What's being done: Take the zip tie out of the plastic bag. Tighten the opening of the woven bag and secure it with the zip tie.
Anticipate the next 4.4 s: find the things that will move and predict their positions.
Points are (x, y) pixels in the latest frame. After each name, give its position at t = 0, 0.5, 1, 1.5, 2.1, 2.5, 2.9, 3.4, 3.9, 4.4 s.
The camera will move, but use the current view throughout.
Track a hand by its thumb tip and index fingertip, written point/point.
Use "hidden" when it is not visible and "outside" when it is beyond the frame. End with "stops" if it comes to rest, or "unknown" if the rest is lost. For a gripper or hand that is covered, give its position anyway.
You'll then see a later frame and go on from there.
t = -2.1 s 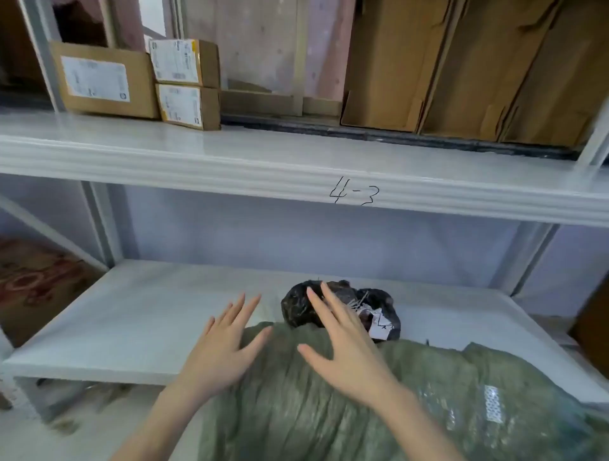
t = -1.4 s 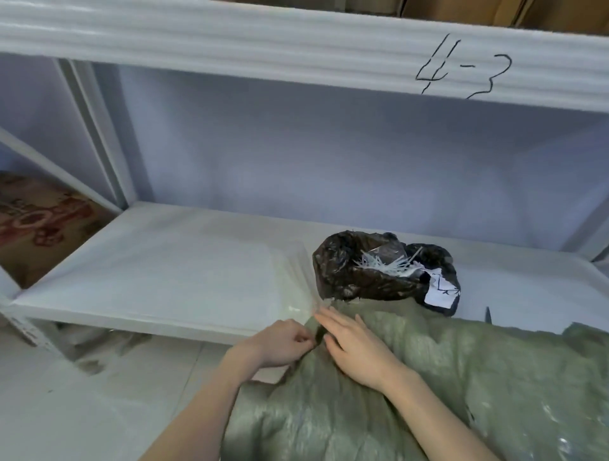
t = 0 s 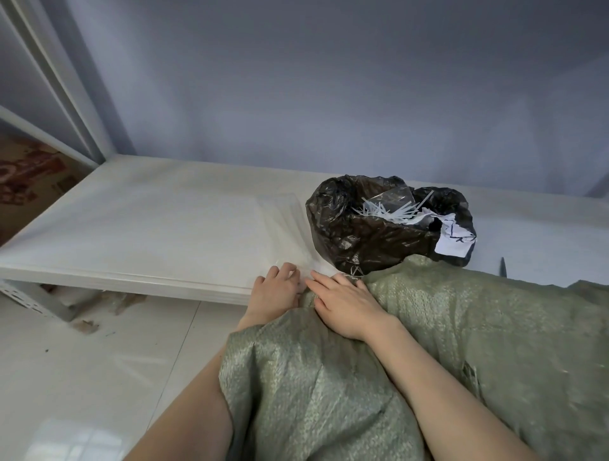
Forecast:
white zip tie: hidden (299, 282) (305, 272) (315, 227) hidden hidden outside outside outside outside
green woven bag: (419, 366) (419, 366) (419, 366) (419, 366) (419, 366) (419, 366) (419, 366) (419, 366) (445, 392) (450, 379)
left hand: (296, 290)/(297, 269) (290, 275)/(300, 271) (306, 269)/(312, 267) (323, 210)/(333, 211) unknown
right hand: (315, 295)/(304, 276) (315, 295)/(301, 277) (315, 296)/(302, 281) (323, 242)/(322, 237) outside unknown

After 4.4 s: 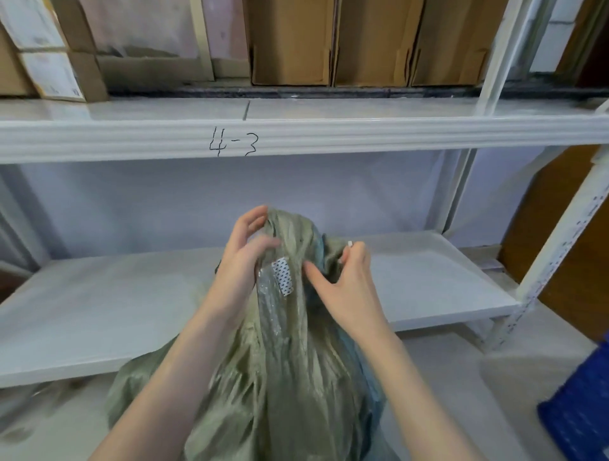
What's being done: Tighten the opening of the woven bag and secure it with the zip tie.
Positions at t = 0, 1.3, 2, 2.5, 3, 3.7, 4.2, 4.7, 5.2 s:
white zip tie: (349, 244) (326, 236) hidden hidden hidden hidden hidden hidden hidden
green woven bag: (281, 352) (265, 350) (273, 353) (277, 356) (285, 352) stops
left hand: (284, 239)/(279, 208) (253, 233)/(262, 231) (271, 238)/(286, 235) (270, 257)/(261, 257) (264, 269)/(265, 248) (265, 261)/(286, 267) (257, 267)/(277, 242) (257, 243)/(288, 247) (264, 254)/(269, 242)
right hand: (304, 262)/(338, 262) (289, 264)/(307, 255) (253, 281)/(296, 254) (290, 278)/(308, 244) (269, 276)/(310, 247) (282, 282)/(298, 252) (271, 282)/(298, 253) (277, 285)/(300, 254) (283, 281)/(309, 256)

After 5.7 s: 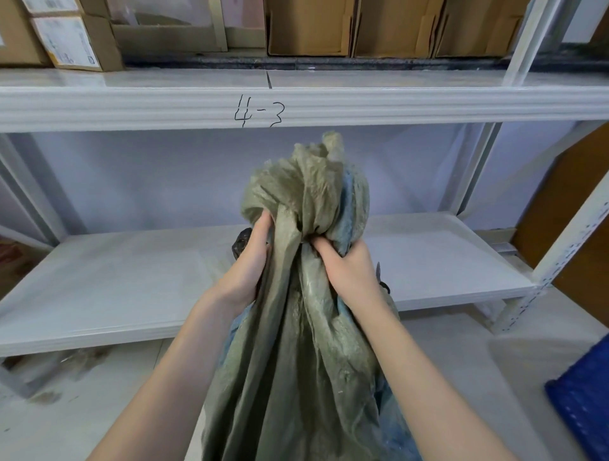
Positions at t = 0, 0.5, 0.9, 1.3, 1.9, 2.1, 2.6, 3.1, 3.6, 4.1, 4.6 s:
white zip tie: hidden hidden hidden (353, 220) (376, 202) (391, 179) (335, 223) (318, 241) (312, 244) (294, 259) (296, 252)
green woven bag: (303, 328) (301, 330) (304, 332) (299, 332) (298, 333) (299, 335) (301, 336) (298, 336) (296, 343) (293, 346) (294, 350)
left hand: (282, 208)/(317, 223) (340, 260)/(329, 224) (330, 261)/(323, 234) (305, 255)/(312, 244) (308, 248)/(307, 242) (312, 241)/(307, 242) (313, 234)/(299, 219) (301, 226)/(295, 214) (298, 228)/(300, 230) (287, 245)/(268, 266) (296, 252)/(269, 259)
right hand: (310, 237)/(318, 226) (303, 237)/(328, 213) (316, 239)/(315, 219) (355, 211)/(339, 235) (410, 183)/(383, 197) (432, 168)/(406, 177) (346, 216)/(333, 226) (310, 238)/(304, 247) (302, 243)/(307, 247) (279, 264)/(285, 268) (287, 255)/(291, 266)

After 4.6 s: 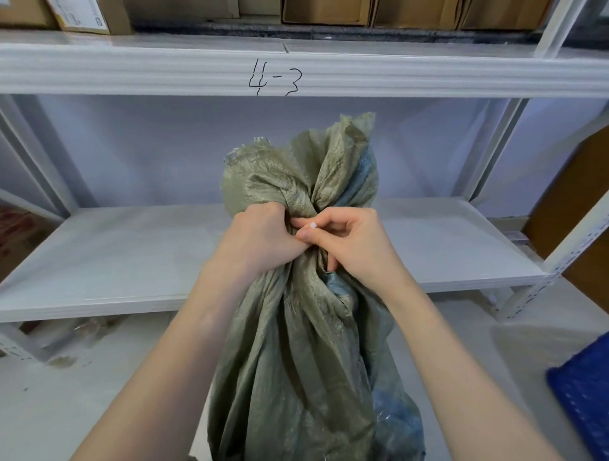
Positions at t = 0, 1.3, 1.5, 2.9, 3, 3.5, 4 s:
left hand: (309, 227)/(282, 233) (312, 225)/(313, 227) (311, 225)/(310, 228) (320, 230)/(321, 228) (320, 232)/(321, 229) (294, 235)/(296, 235) (301, 239)/(306, 235)
right hand: (300, 229)/(304, 240) (312, 232)/(309, 218) (309, 231)/(308, 221) (317, 209)/(319, 249) (319, 212)/(328, 249) (373, 189)/(361, 218) (297, 223)/(318, 246)

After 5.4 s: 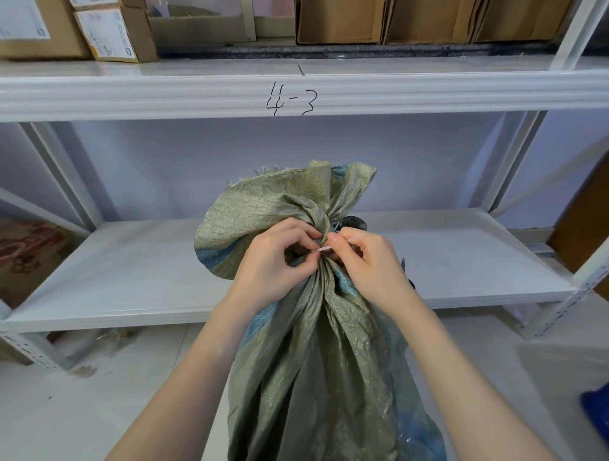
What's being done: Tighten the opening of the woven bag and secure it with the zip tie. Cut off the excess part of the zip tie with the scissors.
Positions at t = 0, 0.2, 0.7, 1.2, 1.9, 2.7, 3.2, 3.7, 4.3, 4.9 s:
white zip tie: (324, 249) (321, 247) (318, 245) (314, 236) (317, 249) (321, 263) stops
green woven bag: (319, 342) (315, 343) (313, 342) (312, 343) (318, 370) stops
black-handled scissors: (405, 272) (405, 272) (405, 272) (405, 272) (405, 272) (405, 272) (404, 278) (400, 281) (422, 225) (345, 236)
left hand: (315, 252)/(311, 256) (310, 251)/(308, 254) (305, 251)/(303, 254) (304, 248)/(302, 250) (392, 278)/(391, 216) (398, 292)/(396, 270) (407, 292)/(396, 270) (398, 293)/(399, 271) (409, 245)/(419, 225) (305, 245)/(323, 219)
right hand: (329, 232)/(339, 258) (327, 228)/(327, 254) (338, 226)/(332, 249) (332, 236)/(330, 250) (391, 237)/(387, 222) (423, 290)/(419, 272) (412, 300)/(409, 284) (408, 300)/(400, 301) (414, 240)/(416, 251) (338, 252)/(353, 256)

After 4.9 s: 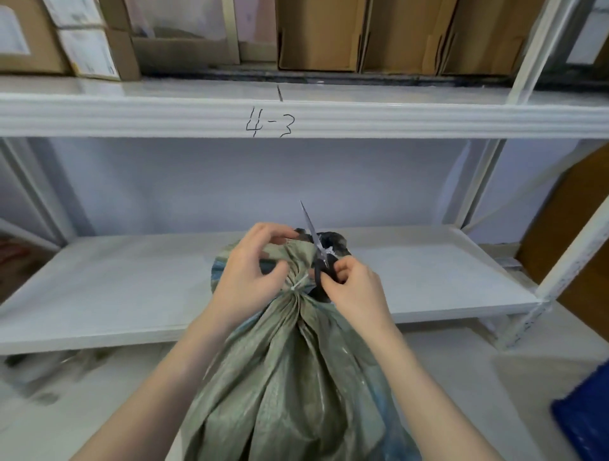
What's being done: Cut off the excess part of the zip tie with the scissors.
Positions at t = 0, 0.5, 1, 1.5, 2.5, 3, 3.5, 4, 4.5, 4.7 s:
white zip tie: (298, 283) (298, 283) (305, 276) (287, 275) (290, 268) (290, 266) (289, 266) (288, 272) (288, 290) (288, 290)
black-handled scissors: (322, 252) (321, 309) (331, 311) (327, 307) (321, 290) (311, 284) (305, 286) (298, 289) (316, 275) (335, 252)
left hand: (282, 261)/(300, 236) (295, 263)/(304, 254) (305, 272)/(313, 263) (290, 261)/(290, 261) (293, 254)/(294, 257) (294, 253)/(296, 256) (293, 252)/(293, 255) (292, 247)/(292, 253) (293, 240)/(296, 239) (302, 244)/(307, 244)
right hand: (315, 267)/(329, 271) (311, 322)/(331, 318) (319, 326)/(345, 323) (322, 324)/(344, 318) (320, 309)/(336, 302) (311, 296)/(323, 291) (301, 299)/(320, 298) (297, 301)/(328, 304) (307, 292)/(330, 279) (327, 276)/(347, 269)

